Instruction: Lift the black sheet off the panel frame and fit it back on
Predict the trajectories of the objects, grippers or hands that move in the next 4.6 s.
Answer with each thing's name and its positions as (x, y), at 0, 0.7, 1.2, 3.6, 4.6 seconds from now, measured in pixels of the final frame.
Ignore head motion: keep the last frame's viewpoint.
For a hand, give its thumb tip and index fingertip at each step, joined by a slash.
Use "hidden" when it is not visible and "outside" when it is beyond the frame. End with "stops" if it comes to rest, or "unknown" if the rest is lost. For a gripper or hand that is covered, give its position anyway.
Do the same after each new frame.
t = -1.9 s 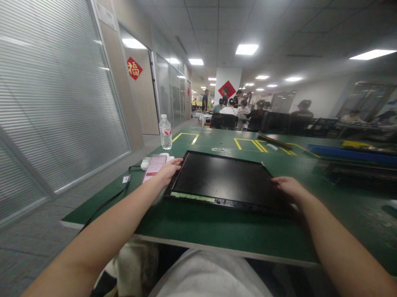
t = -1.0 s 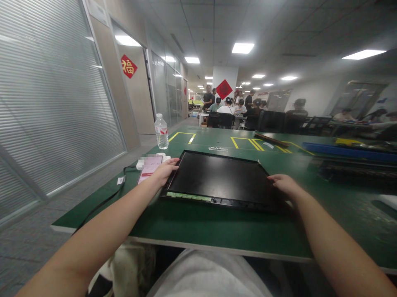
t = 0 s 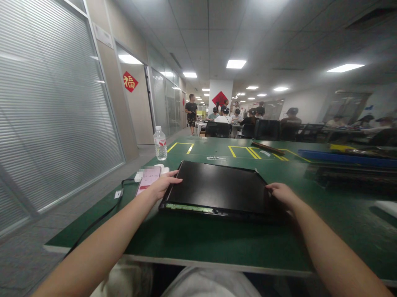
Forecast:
black sheet: (218, 187) (219, 187) (220, 186) (290, 173) (286, 180)
left hand: (183, 182)/(185, 171) (184, 181)/(185, 171) (184, 180)/(185, 168) (189, 193)/(189, 189) (189, 196)/(189, 189)
right hand: (272, 194)/(264, 189) (269, 194)/(263, 189) (269, 194)/(263, 189) (306, 174)/(311, 173) (304, 178)/(311, 178)

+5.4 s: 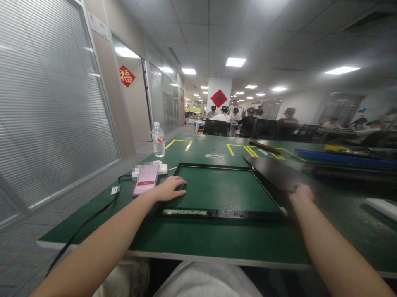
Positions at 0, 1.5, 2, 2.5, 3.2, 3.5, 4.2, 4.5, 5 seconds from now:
black sheet: (280, 176) (251, 165) (229, 173) (214, 173) (212, 175) (213, 176) (215, 180) (216, 181) (218, 182)
left hand: (187, 192)/(188, 186) (182, 172)/(180, 167) (179, 168)/(181, 171) (175, 167)/(176, 164) (173, 167)/(175, 163) (176, 169)/(176, 166) (179, 174)/(179, 171) (182, 175)/(181, 172) (183, 177)/(182, 172)
right hand: (293, 186)/(299, 184) (287, 171)/(290, 171) (277, 173)/(278, 171) unknown

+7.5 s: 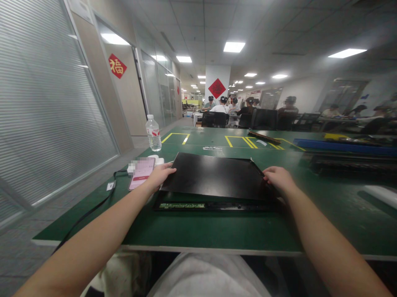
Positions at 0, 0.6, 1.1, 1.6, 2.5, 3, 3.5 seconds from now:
left hand: (179, 170)/(179, 166) (179, 171)/(179, 166) (180, 171)/(180, 167) (179, 171)/(180, 165) (180, 169)/(180, 163) (180, 177)/(178, 176) (179, 178)/(176, 178)

